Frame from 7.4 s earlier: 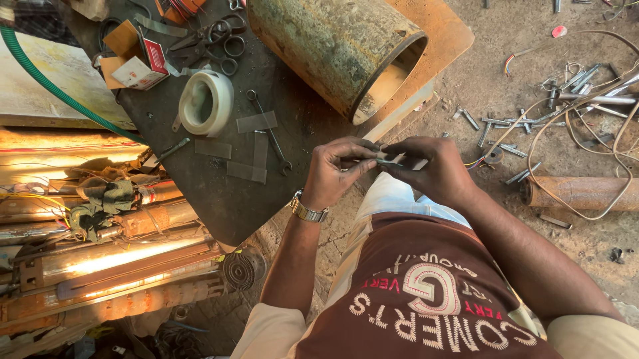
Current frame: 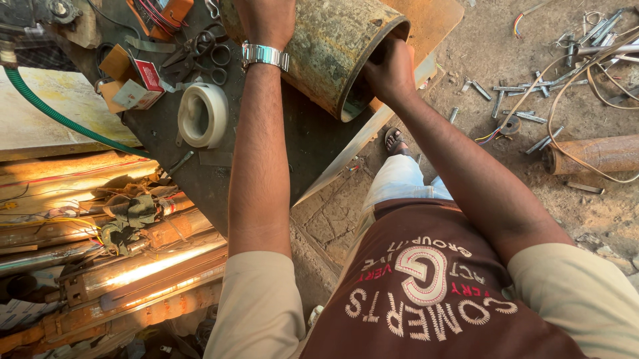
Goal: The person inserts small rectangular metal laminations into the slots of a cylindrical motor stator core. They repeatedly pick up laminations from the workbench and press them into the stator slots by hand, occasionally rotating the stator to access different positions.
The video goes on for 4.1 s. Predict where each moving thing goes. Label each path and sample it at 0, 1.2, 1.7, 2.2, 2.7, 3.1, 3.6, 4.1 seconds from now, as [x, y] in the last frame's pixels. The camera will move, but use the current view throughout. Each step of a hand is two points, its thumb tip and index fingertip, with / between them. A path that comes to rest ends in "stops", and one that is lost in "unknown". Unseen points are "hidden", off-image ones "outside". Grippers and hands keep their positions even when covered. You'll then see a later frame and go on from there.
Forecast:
rusty cylindrical motor stator: [321, 45] hidden [282, 73] stops
thin translucent rectangular strip: hidden hidden [231, 133] [236, 136] [208, 135] [284, 154] [343, 172] [353, 164]
right hand: [359, 58]/[365, 50] [392, 85]/[390, 78] [542, 169]/[548, 170] [511, 142]/[511, 146] [522, 153]/[521, 157] [473, 141]/[473, 136] [356, 189]/[340, 159] [371, 184]/[355, 148]

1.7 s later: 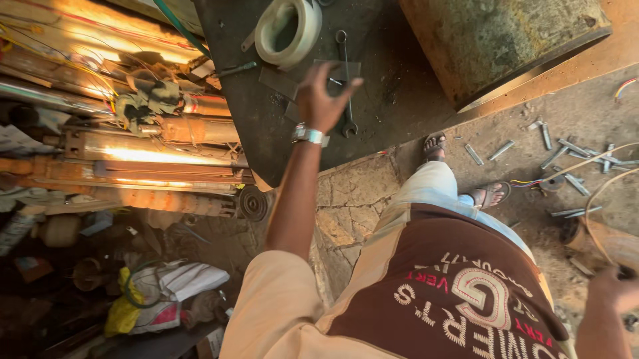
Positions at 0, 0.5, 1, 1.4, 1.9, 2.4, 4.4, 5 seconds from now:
rusty cylindrical motor stator: [501, 42] [501, 42] [501, 42] [501, 42] [501, 42] [501, 42] [490, 19] [478, 8]
thin translucent rectangular strip: [341, 71] [340, 76] [351, 69] [422, 128] [482, 178] [486, 172] hidden hidden
left hand: [355, 82]/[337, 68] [349, 72]/[334, 61] [322, 79]/[313, 58] [406, 132]/[414, 103] [467, 179]/[477, 145] [474, 163]/[482, 158] outside outside
right hand: [621, 252]/[623, 255] [609, 213]/[604, 217] [612, 228]/[607, 231] [595, 201]/[596, 196] [478, 200]/[490, 164] [488, 199]/[503, 158] [503, 82]/[513, 65] [504, 59]/[515, 36]

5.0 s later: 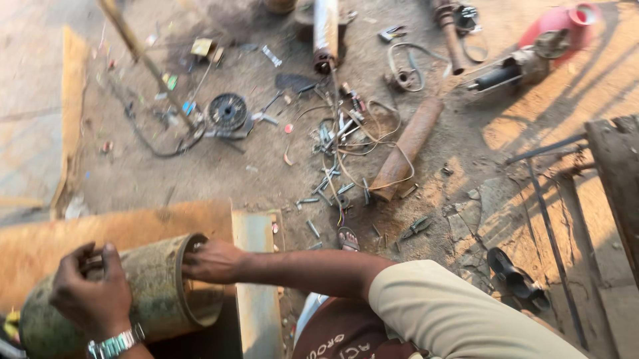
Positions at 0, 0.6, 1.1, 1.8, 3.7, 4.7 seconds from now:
rusty cylindrical motor stator: [130, 294] [114, 307] [109, 321] [129, 305] [152, 285] [114, 316]
left hand: [108, 253]/[100, 257] [106, 255]/[95, 255] [103, 257]/[91, 258] [111, 240]/[108, 257] unknown
right hand: [185, 273]/[171, 265] [185, 275]/[173, 272] [189, 284]/[179, 280] [213, 262]/[203, 259] [213, 264]/[202, 255] [301, 255]/[301, 252]

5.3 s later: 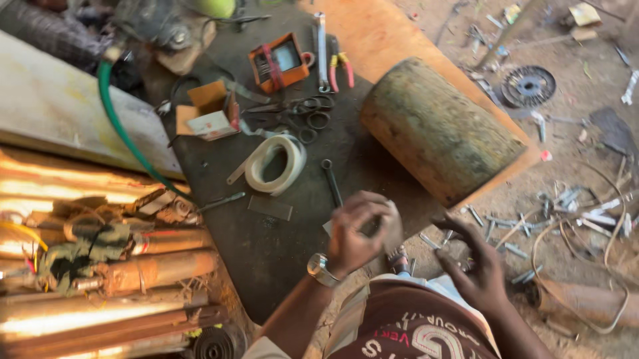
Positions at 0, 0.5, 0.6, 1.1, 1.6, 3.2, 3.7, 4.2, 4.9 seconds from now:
thin translucent rectangular strip: [387, 229] [465, 268] [476, 276] [493, 243] [539, 231] hidden hidden hidden hidden
left hand: [387, 218]/[387, 213] [462, 261]/[470, 254] [472, 267]/[479, 261] [500, 242]/[514, 232] [548, 235]/[550, 232] unknown
right hand: [441, 251]/[449, 221] [469, 272]/[470, 234] [478, 276]/[475, 238] [551, 277]/[544, 254] [541, 264]/[558, 224] [470, 173]/[477, 157] [461, 172]/[474, 153] [473, 169]/[478, 152] [475, 163]/[476, 152]

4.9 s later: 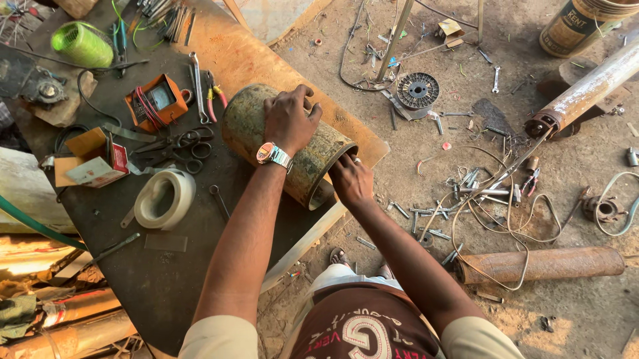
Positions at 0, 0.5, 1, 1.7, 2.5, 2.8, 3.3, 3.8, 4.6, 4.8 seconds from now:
left hand: [319, 104]/[310, 95] [319, 103]/[310, 93] [318, 102]/[309, 92] [319, 101]/[310, 92] [320, 102]/[311, 94] [321, 100]/[312, 97] [322, 102]/[313, 100] [322, 104]/[311, 115] stops

